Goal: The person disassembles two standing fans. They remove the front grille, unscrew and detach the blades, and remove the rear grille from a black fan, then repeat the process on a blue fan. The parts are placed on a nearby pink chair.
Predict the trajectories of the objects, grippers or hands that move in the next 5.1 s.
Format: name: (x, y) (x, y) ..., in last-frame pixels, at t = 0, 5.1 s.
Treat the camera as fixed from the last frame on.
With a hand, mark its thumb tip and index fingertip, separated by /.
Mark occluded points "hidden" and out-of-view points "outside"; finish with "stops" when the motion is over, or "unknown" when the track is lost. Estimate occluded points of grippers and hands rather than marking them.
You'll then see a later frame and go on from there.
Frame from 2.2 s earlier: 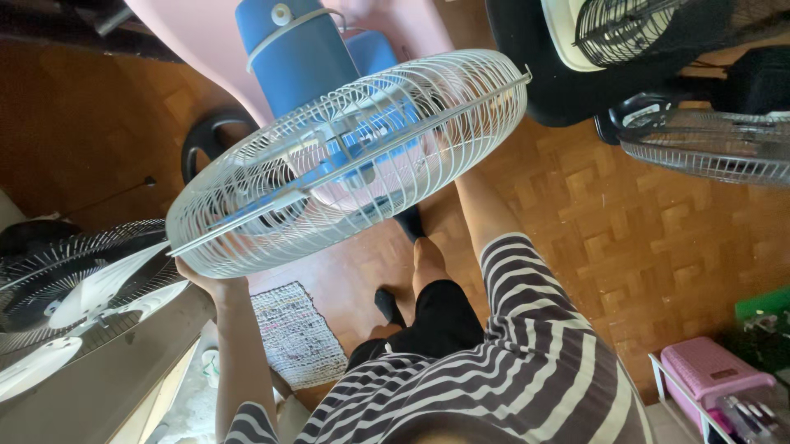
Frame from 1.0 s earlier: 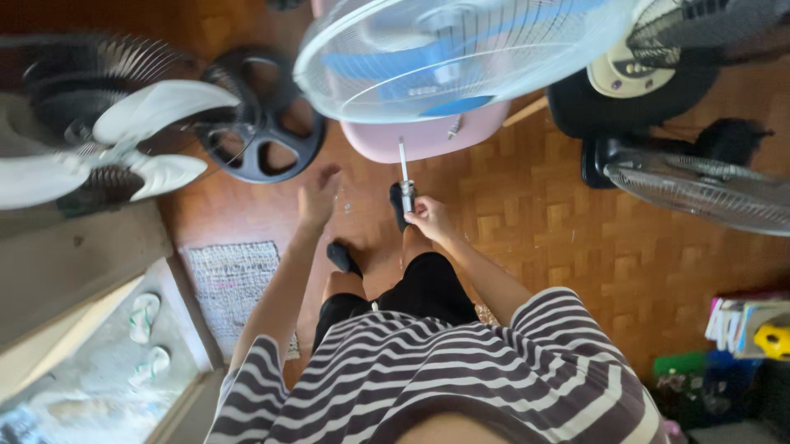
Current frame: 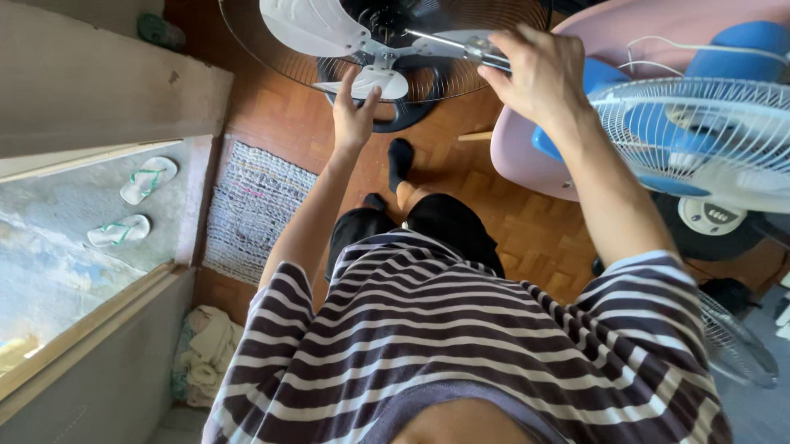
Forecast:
white three-blade fan propeller: (383, 54) (391, 69)
left hand: (376, 91)/(354, 71) (403, 87)/(382, 81)

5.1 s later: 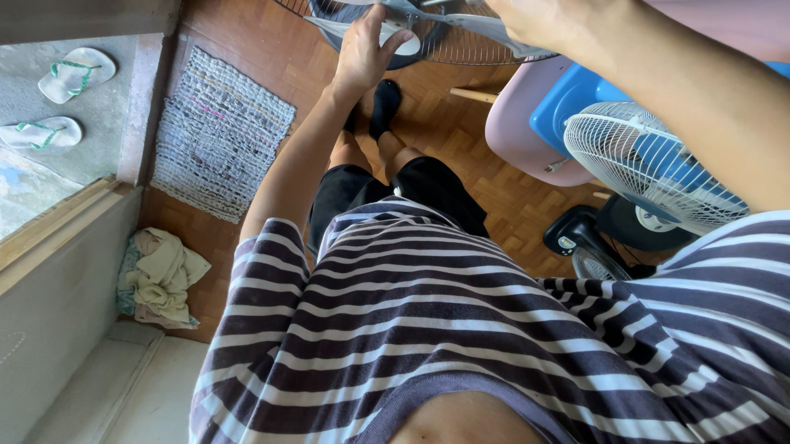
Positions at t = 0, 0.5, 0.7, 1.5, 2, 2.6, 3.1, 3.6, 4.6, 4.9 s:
screwdriver: hidden (465, 1) (467, 0) outside outside outside (470, 3) (467, 4) (450, 2) outside
white three-blade fan propeller: (401, 10) (399, 10) (399, 11) (398, 5) (395, 6) (394, 9) (393, 10) (387, 11) (387, 2) outside
left hand: (411, 33)/(386, 21) (411, 33)/(385, 22) (410, 32)/(381, 25) (412, 30)/(387, 22) (409, 32)/(386, 23) (410, 36)/(384, 29) (409, 37)/(384, 29) (408, 40)/outside (408, 13)/(412, 4) (405, 2)/outside

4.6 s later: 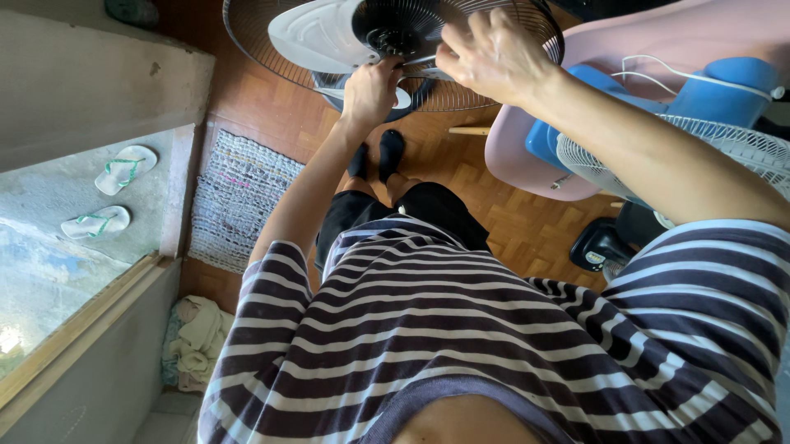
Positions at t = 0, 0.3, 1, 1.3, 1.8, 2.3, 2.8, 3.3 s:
screwdriver: (434, 58) (422, 53) (458, 63) (478, 99) (528, 209) (545, 199) (529, 171) (527, 161)
white three-blade fan propeller: (380, 64) (375, 60) (375, 65) (390, 67) stops
left hand: (399, 70)/(401, 62) (396, 62)/(403, 56) (396, 57)/(397, 71) (404, 56)/(399, 67) (489, 167)/(489, 164) (529, 147)/(526, 150) (517, 138)/(516, 144) (490, 139)/(488, 143)
right hand: (464, 50)/(457, 42) (447, 45)/(445, 35) (491, 68)/(485, 51) (509, 114)/(512, 107) (513, 222)/(532, 222) (536, 208)/(544, 209) (521, 175)/(535, 163) (514, 171)/(541, 158)

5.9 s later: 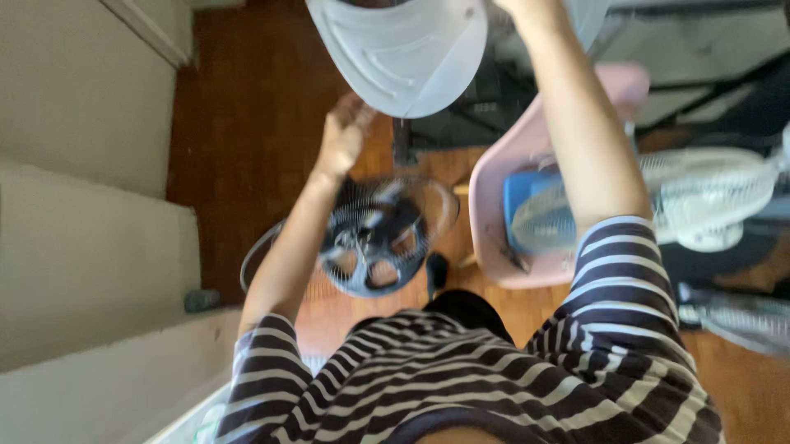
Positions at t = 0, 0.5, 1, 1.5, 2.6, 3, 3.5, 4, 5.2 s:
white three-blade fan propeller: hidden outside outside (457, 43) (583, 97) (598, 110) (599, 110) hidden hidden
black wire rear grille: (352, 234) (352, 234) (352, 234) (352, 234) (352, 234) (352, 234) (352, 234) (352, 234) (402, 212)
black wire front grille: hidden outside outside (483, 55) (580, 120) (614, 129) (615, 129) hidden hidden
left hand: (372, 105)/(371, 90) (397, 50)/(388, 47) (393, 53)/(383, 45) (462, 95)/(460, 79) (532, 174)/(528, 152) (579, 178)/(577, 162) (580, 174)/(560, 153) (495, 207)/(497, 188) (334, 213)/(334, 198)

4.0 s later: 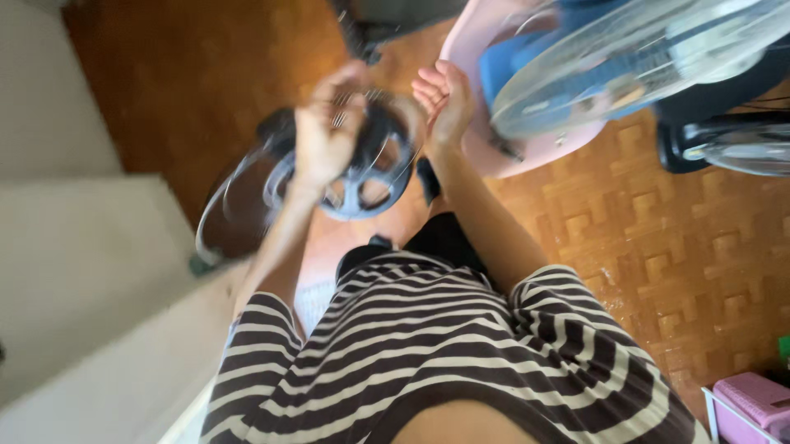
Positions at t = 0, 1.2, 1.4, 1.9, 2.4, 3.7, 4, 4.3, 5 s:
black wire rear grille: (296, 179) (320, 133) stops
left hand: (356, 105)/(353, 79) (197, 162)/(186, 147) (197, 163)/(186, 147) (193, 163)/(184, 146) stops
right hand: (454, 74)/(442, 68) (303, 148)/(321, 140) (300, 150)/(314, 142) (317, 139)/(327, 142) (319, 133)/(322, 143) (306, 137)/(326, 130) (311, 135)/(318, 145) (325, 132)/(318, 151) (317, 136)/(329, 141)

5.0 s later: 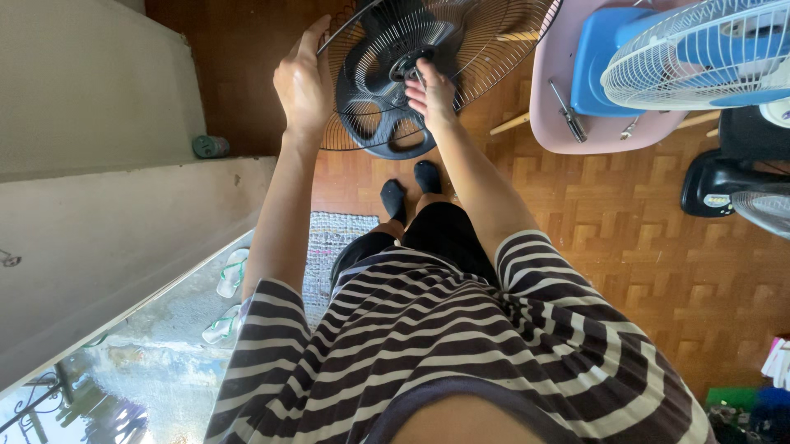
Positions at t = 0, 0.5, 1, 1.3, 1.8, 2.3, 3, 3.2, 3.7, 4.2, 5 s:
black wire rear grille: (413, 62) (415, 60) (419, 64) (423, 65) (422, 61) (429, 53) (432, 55) (433, 57) (427, 58) (426, 65) (497, 62)
black plastic grille lock nut: (415, 67) (419, 63) (422, 68) (426, 70) (423, 68) (415, 69) (413, 71) (413, 70) (424, 76) (435, 108) (615, 116)
left hand: (321, 40)/(322, 19) (325, 42)/(326, 17) (326, 45)/(329, 18) (326, 45)/(332, 15) (331, 42)/(333, 17) (324, 52)/(328, 20) (322, 58)/(327, 25) (323, 56)/(328, 25) (322, 53)/(325, 23) (313, 55)/(320, 23) (354, 6)/outside
right hand: (421, 65)/(421, 75) (409, 69)/(427, 68) (422, 59)/(426, 69) (441, 63)/(418, 88) (434, 63)/(424, 81) (424, 59)/(407, 81) (416, 65)/(418, 76) (426, 64)/(418, 80) (408, 81)/(436, 72) (417, 109)/(443, 95) (601, 107)/(635, 104)

